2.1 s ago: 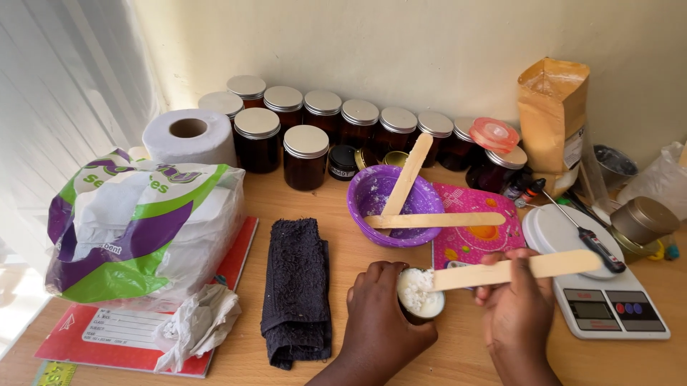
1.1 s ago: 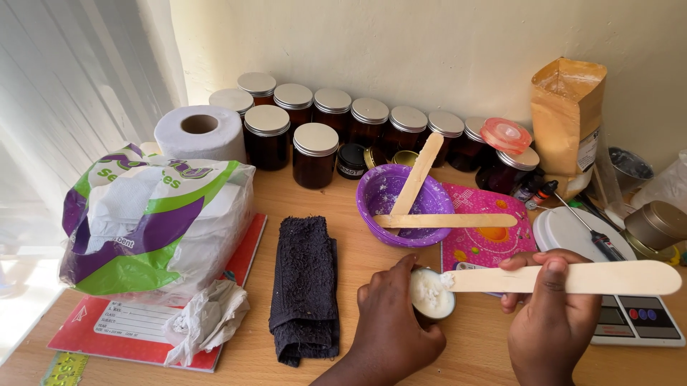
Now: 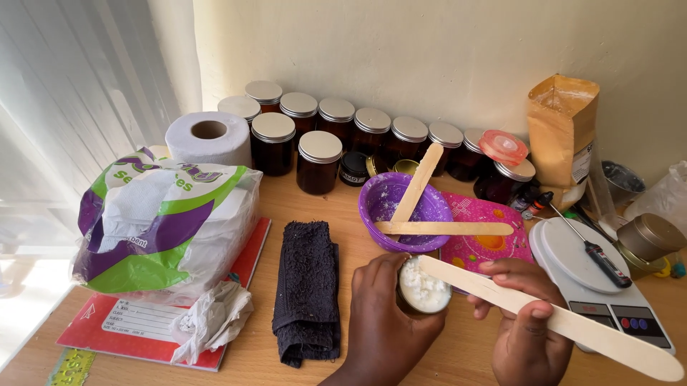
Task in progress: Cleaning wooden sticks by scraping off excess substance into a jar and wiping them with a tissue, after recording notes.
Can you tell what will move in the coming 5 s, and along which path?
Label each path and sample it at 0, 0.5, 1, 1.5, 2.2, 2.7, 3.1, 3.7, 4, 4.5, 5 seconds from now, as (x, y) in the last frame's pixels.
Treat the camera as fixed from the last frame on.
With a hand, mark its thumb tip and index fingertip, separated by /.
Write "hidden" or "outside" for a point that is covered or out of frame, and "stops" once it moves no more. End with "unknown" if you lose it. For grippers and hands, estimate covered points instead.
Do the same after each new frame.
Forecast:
wooden stick: (542, 313) (509, 274) (489, 278) (474, 286) (489, 295) (532, 277) (526, 284) (523, 285) (521, 285) (529, 285) (528, 286)
small metal tin of white wax: (423, 287) (430, 215) (431, 200) (425, 189) (436, 193) (434, 301) (432, 321) stops
left hand: (440, 306)/(409, 258) (430, 237)/(424, 184) (401, 211)/(442, 183) (400, 212)/(445, 196) (410, 216)/(456, 205) (464, 329)/(426, 281) (448, 355)/(421, 298) (377, 316)/(396, 280) (403, 250)/(399, 242) (375, 298)/(377, 295) (379, 273)/(389, 267)
right hand: (541, 305)/(499, 283) (518, 275)/(490, 245) (488, 270)/(471, 240) (457, 276)/(449, 253) (468, 281)/(456, 263) (566, 270)/(514, 250) (559, 269)/(513, 268) (555, 268)/(510, 269) (555, 270)/(510, 271) (562, 270)/(515, 271) (563, 269)/(516, 270)

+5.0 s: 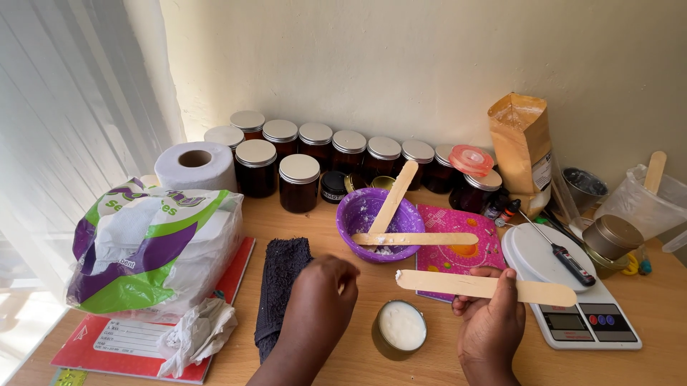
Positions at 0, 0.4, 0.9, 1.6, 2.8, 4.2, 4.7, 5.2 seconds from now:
wooden stick: (485, 287) (482, 288) (480, 288) (497, 291) (477, 285) (487, 286) (480, 289) (443, 300)
left hand: (350, 283)/(359, 277) (369, 232)/(372, 214) (371, 292)/(370, 265) (416, 354)/(388, 286) (409, 344)/(388, 298) stops
right hand: (513, 269)/(474, 273) (507, 270)/(471, 275) (504, 269)/(470, 276) (503, 269)/(473, 281) (501, 261)/(482, 274) (514, 261)/(492, 274) (504, 266)/(488, 274) (469, 268)/(456, 280)

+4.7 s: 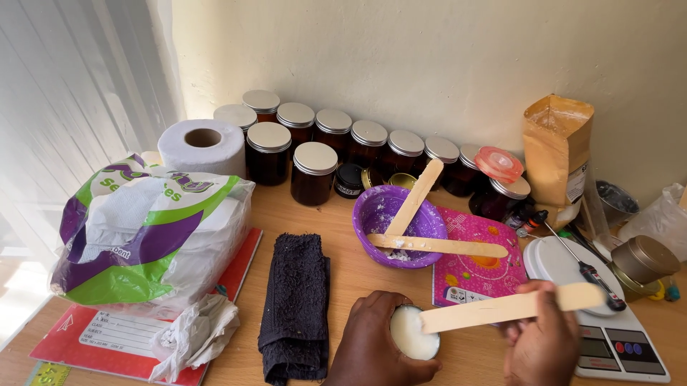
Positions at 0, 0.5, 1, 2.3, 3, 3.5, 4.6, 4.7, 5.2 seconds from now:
wooden stick: (512, 308) (467, 315) (474, 316) (515, 310) (518, 313) (528, 313) (518, 311) (497, 310) (503, 307)
left hand: (435, 366)/(412, 311) (437, 368)/(412, 310) (434, 364)/(411, 311) (437, 364)/(413, 308) (436, 365)/(412, 307) (433, 360)/(401, 293) (425, 364)/(407, 305) stops
right hand: (542, 286)/(522, 293) (498, 282)/(483, 295) (508, 282)/(489, 296) (544, 284)/(516, 296) (549, 291)/(523, 297) (560, 291)/(532, 297) (555, 292)/(526, 298) (540, 290)/(514, 296) (543, 286)/(516, 292)

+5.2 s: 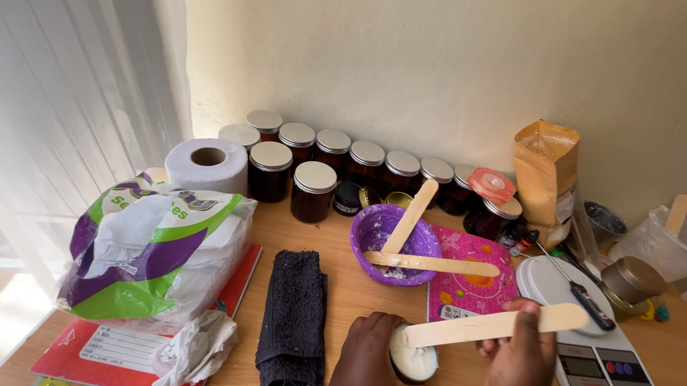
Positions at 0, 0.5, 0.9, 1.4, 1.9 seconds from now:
wooden stick: (496, 326) (505, 328) (481, 325) (524, 334) (479, 327)
left hand: (418, 383)/(404, 321) outside/(402, 314) outside/(406, 316) outside/(406, 306) (426, 385)/(406, 320)
right hand: (534, 305)/(508, 311) (544, 308)/(514, 314) (526, 302)/(502, 310) (567, 317)/(529, 316) (522, 306)/(500, 313)

